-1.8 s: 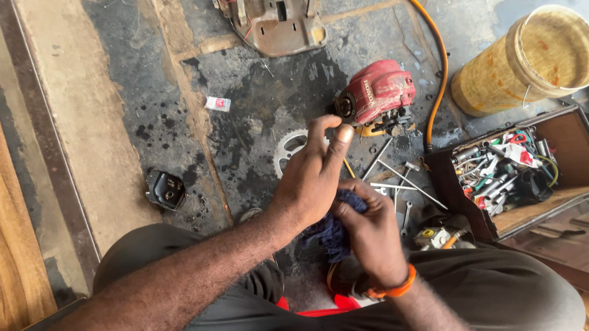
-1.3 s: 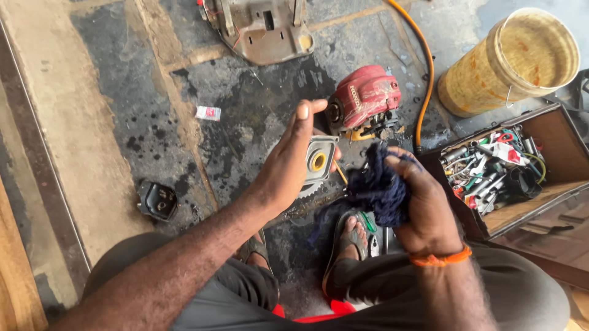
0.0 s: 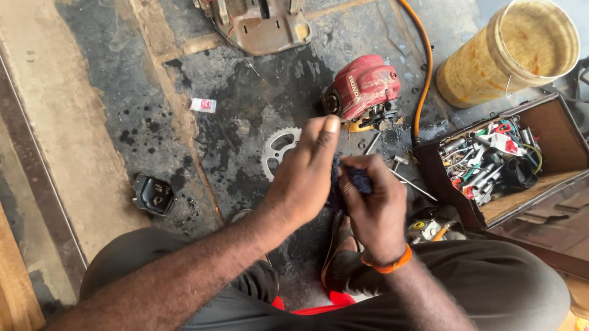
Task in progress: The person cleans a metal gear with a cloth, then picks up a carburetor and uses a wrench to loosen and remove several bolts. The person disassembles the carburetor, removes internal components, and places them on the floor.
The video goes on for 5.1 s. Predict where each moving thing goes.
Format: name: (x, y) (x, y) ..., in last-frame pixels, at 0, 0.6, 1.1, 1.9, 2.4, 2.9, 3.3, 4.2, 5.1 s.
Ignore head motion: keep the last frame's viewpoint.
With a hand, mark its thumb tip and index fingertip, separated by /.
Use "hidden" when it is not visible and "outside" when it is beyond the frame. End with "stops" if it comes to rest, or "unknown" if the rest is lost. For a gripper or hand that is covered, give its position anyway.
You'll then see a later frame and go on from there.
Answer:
square metal cover with yellow ring: hidden (347, 155) (314, 153) (317, 155) (318, 156) hidden hidden (292, 178) hidden
dark blue cloth: (354, 180) (338, 227) (355, 189) (337, 161) (373, 186) (330, 242) (312, 260) (307, 223) (309, 247)
left hand: (329, 127)/(331, 127) (365, 151)/(352, 113) (293, 92)/(318, 106) (312, 111)/(329, 125) (299, 98)/(335, 115) (335, 134)/(333, 129) (327, 156)/(317, 153) (285, 114)/(309, 138) (337, 139)/(326, 155)
right hand: (341, 177)/(349, 166) (341, 172)/(328, 171) (389, 159)/(357, 160) (338, 179)/(342, 159) (381, 160)/(385, 147) (325, 211)/(312, 179) (329, 224)/(316, 189) (300, 210)/(300, 180) (323, 227)/(309, 193)

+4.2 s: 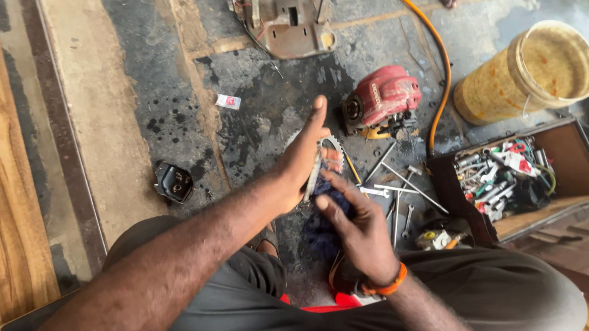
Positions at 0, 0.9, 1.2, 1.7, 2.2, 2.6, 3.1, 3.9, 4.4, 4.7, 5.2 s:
square metal cover with yellow ring: (314, 173) hidden hidden (331, 147) (337, 159) hidden hidden hidden (350, 155) (331, 155) (342, 166)
dark blue cloth: (327, 216) (326, 241) (325, 245) (370, 191) (339, 191) (352, 181) (367, 185) (367, 176) (350, 195) (358, 187) (370, 198)
left hand: (315, 110)/(331, 138) (366, 135)/(350, 153) (354, 145)/(336, 164) (312, 93)/(356, 132) (326, 112)/(357, 147) (345, 129)/(372, 163) (354, 131)/(378, 167) (364, 129)/(374, 158) (341, 113)/(364, 145) (321, 98)/(361, 140) (343, 113)/(372, 154)
right hand: (321, 203)/(323, 175) (340, 224)/(329, 189) (328, 215)/(318, 186) (369, 183)/(382, 170) (326, 196)/(336, 182) (367, 179)/(369, 161) (363, 166)/(364, 161) (374, 173)/(377, 152) (353, 188)/(358, 172) (362, 198)/(365, 179) (372, 195)/(370, 170)

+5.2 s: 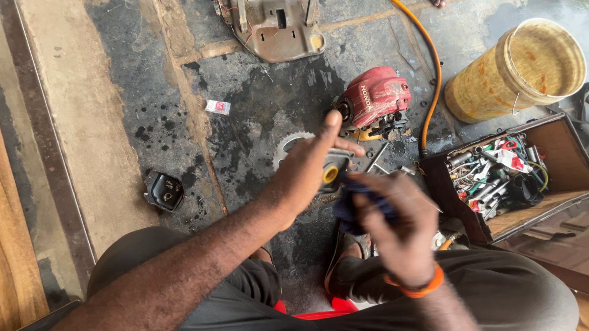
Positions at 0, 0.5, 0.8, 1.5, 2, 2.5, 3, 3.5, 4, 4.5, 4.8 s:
square metal cover with yellow ring: (330, 172) (344, 171) (323, 159) hidden hidden hidden (328, 167) (336, 169) stops
dark blue cloth: (359, 204) (343, 257) (374, 199) (342, 208) (343, 175) (353, 204) (369, 205) (346, 213) (394, 185) (340, 191) (349, 182)
left hand: (329, 119)/(361, 159) (374, 156)/(368, 161) (319, 101)/(344, 129) (342, 134)/(329, 172) (328, 146)/(325, 184) (347, 155)/(340, 184) (328, 113)/(358, 138) (335, 125)/(329, 131) (327, 105)/(373, 146) (326, 117)/(363, 144) (325, 124)/(352, 139)
right hand: (362, 201)/(358, 176) (357, 200)/(336, 195) (402, 157)/(381, 167) (325, 204)/(333, 199) (337, 195)/(340, 177) (334, 202)/(345, 194) (391, 173)/(374, 176) (347, 177)/(343, 170) (415, 150)/(404, 137) (346, 212)/(341, 200) (353, 198)/(357, 186)

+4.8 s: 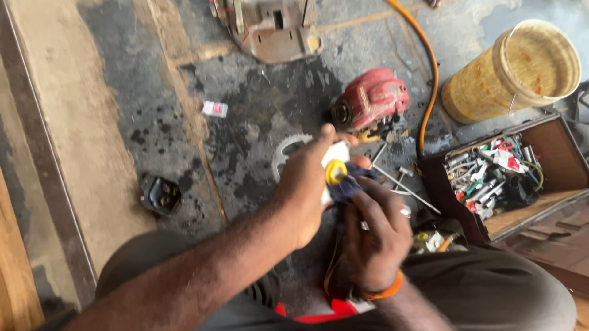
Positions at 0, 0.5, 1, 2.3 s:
square metal cover with yellow ring: (335, 170) (331, 170) (327, 170) (275, 144)
dark blue cloth: (350, 187) (352, 185) (334, 198) (300, 239)
left hand: (325, 128)/(352, 143) (340, 136)/(367, 167) (319, 131)/(344, 150) (266, 68)/(299, 112)
right hand: (354, 202)/(358, 191) (364, 189)/(357, 158) (327, 208)/(338, 203) (292, 225)/(298, 222)

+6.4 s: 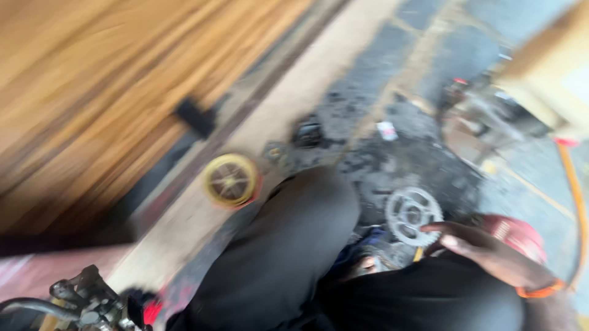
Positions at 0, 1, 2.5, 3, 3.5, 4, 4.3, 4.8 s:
metal carburetor assembly with hoses: (92, 302) (426, 145) (470, 170) (465, 172) (470, 171) (483, 169) (502, 185) (429, 204)
left hand: (52, 295)/(69, 299) (399, 123)/(401, 145) (446, 135)/(429, 159) (441, 135)/(425, 161) (454, 135)/(430, 175) (457, 144)/(445, 175) (481, 157)/(471, 168) (430, 208)/(417, 188)
right hand: (447, 237)/(429, 223) (477, 320)/(472, 281) (418, 246)/(442, 241) (413, 251)/(437, 246) (422, 252)/(438, 244) (431, 246)/(437, 238) (465, 244)/(441, 241) (560, 320)/(579, 311)

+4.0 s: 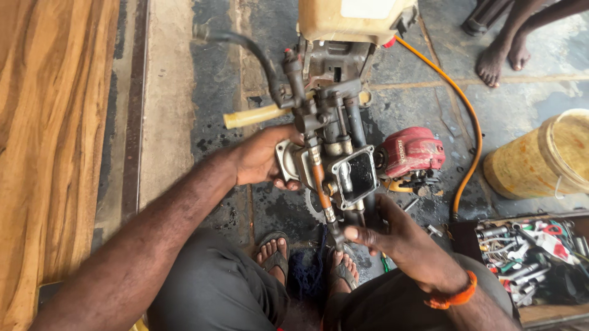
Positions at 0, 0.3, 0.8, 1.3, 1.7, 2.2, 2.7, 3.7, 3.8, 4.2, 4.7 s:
metal carburetor assembly with hoses: (327, 156) (350, 155) (334, 182) (335, 197) (347, 194) (342, 199) stops
long T-handle socket wrench: (421, 274) (421, 274) (421, 274) (421, 274) (421, 274) (421, 274) (423, 267) (436, 221) (417, 221) (388, 208) (368, 209)
left hand: (303, 136)/(318, 162) (325, 135)/(332, 139) (343, 175)/(323, 166) (340, 199)/(322, 158) (319, 201)/(339, 167) (334, 188)/(299, 166) (279, 180)/(256, 167) (330, 172)/(307, 125) (341, 202)/(338, 151) (350, 205)/(355, 174) (352, 199)/(352, 175)
right hand: (351, 234)/(356, 212) (373, 206)/(362, 209) (469, 212)/(477, 185) outside/(415, 305) (397, 262)/(405, 256) (416, 261)/(428, 261) (401, 249)/(408, 256) outside/(541, 180) (574, 162)/(520, 182) (537, 168)/(496, 191) (501, 162)/(476, 174)

